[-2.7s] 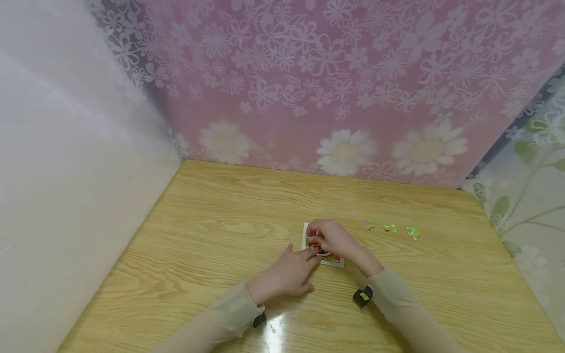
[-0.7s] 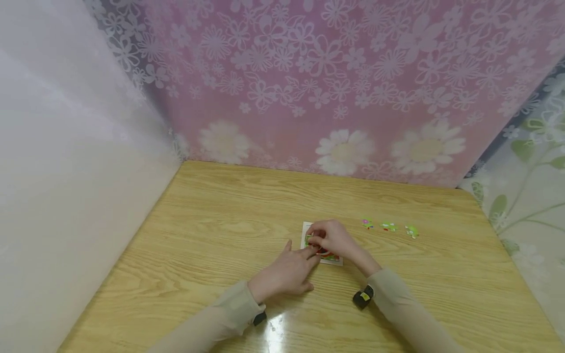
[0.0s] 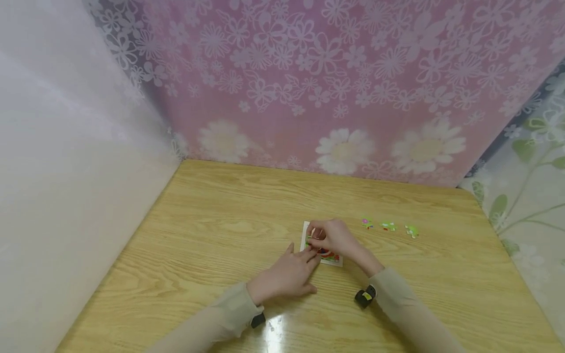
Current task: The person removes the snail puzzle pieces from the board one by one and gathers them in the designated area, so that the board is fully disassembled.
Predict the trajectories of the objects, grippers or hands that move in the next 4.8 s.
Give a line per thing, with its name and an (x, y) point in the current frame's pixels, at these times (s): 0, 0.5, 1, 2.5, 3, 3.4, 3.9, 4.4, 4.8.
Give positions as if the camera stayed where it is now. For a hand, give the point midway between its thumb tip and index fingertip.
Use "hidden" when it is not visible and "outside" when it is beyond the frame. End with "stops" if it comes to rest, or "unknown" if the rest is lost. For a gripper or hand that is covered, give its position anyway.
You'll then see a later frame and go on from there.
green and red puzzle piece: (309, 239) (310, 239) (311, 236) (314, 228) (326, 224) (339, 220) (360, 223) (370, 241) (368, 242)
right hand: (314, 239) (315, 241) (314, 239) (315, 222) (329, 219) (344, 215) (365, 217) (373, 235) (372, 237)

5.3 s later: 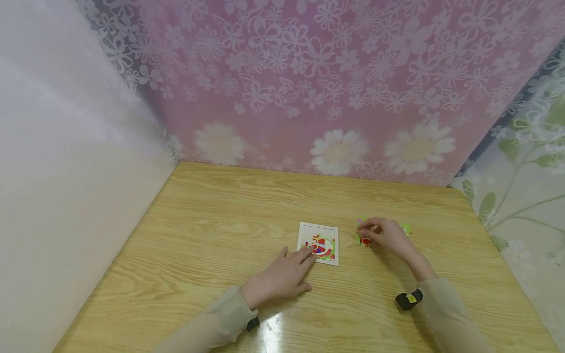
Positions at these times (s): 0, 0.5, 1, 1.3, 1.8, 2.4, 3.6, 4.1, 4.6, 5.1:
red, yellow and purple striped puzzle piece: (319, 240) (319, 240) (319, 240) (319, 240) (319, 240) (320, 240) (325, 228) (348, 230) (382, 231) (389, 244)
left hand: (321, 270) (326, 270) (327, 269) (334, 272) stops
right hand: (364, 231) (340, 227) (324, 231) (324, 233) (325, 235) (325, 238) (331, 222) (354, 222) (388, 222) (394, 235)

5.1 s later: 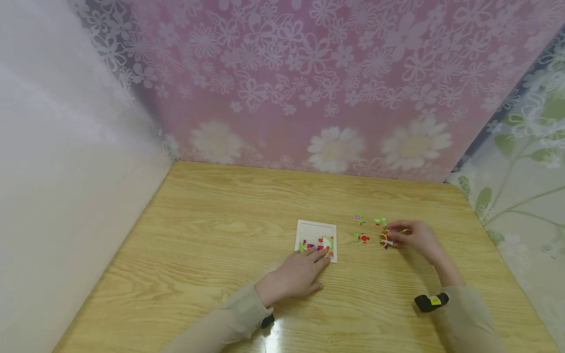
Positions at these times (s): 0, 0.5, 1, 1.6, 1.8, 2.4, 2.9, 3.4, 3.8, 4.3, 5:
right hand: (391, 231) (388, 236) (391, 222) (363, 220) (349, 225) (333, 238) stops

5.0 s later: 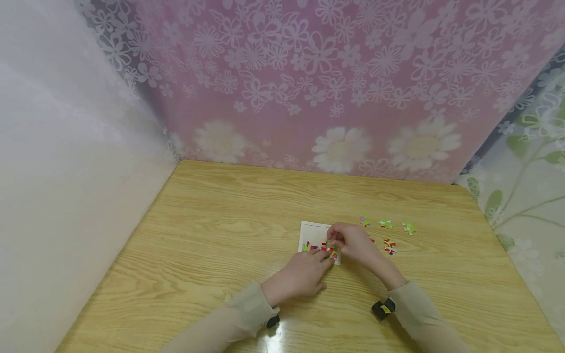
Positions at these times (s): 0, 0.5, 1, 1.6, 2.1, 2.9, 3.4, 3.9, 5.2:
white and green puzzle piece with red tab: (330, 241) (327, 229) (333, 226) (353, 229) (388, 234) (415, 251) stops
right hand: (336, 241) (332, 227) (339, 224) (360, 223) (398, 229) (422, 246) (421, 243) (422, 244) (374, 229)

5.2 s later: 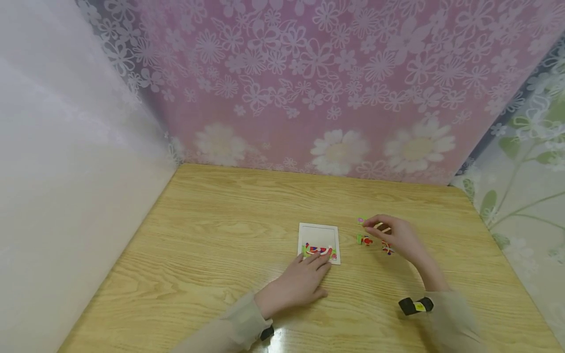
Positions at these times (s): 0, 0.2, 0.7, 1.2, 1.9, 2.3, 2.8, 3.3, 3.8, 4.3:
right hand: (370, 228) (353, 228) (321, 238) (314, 247) stops

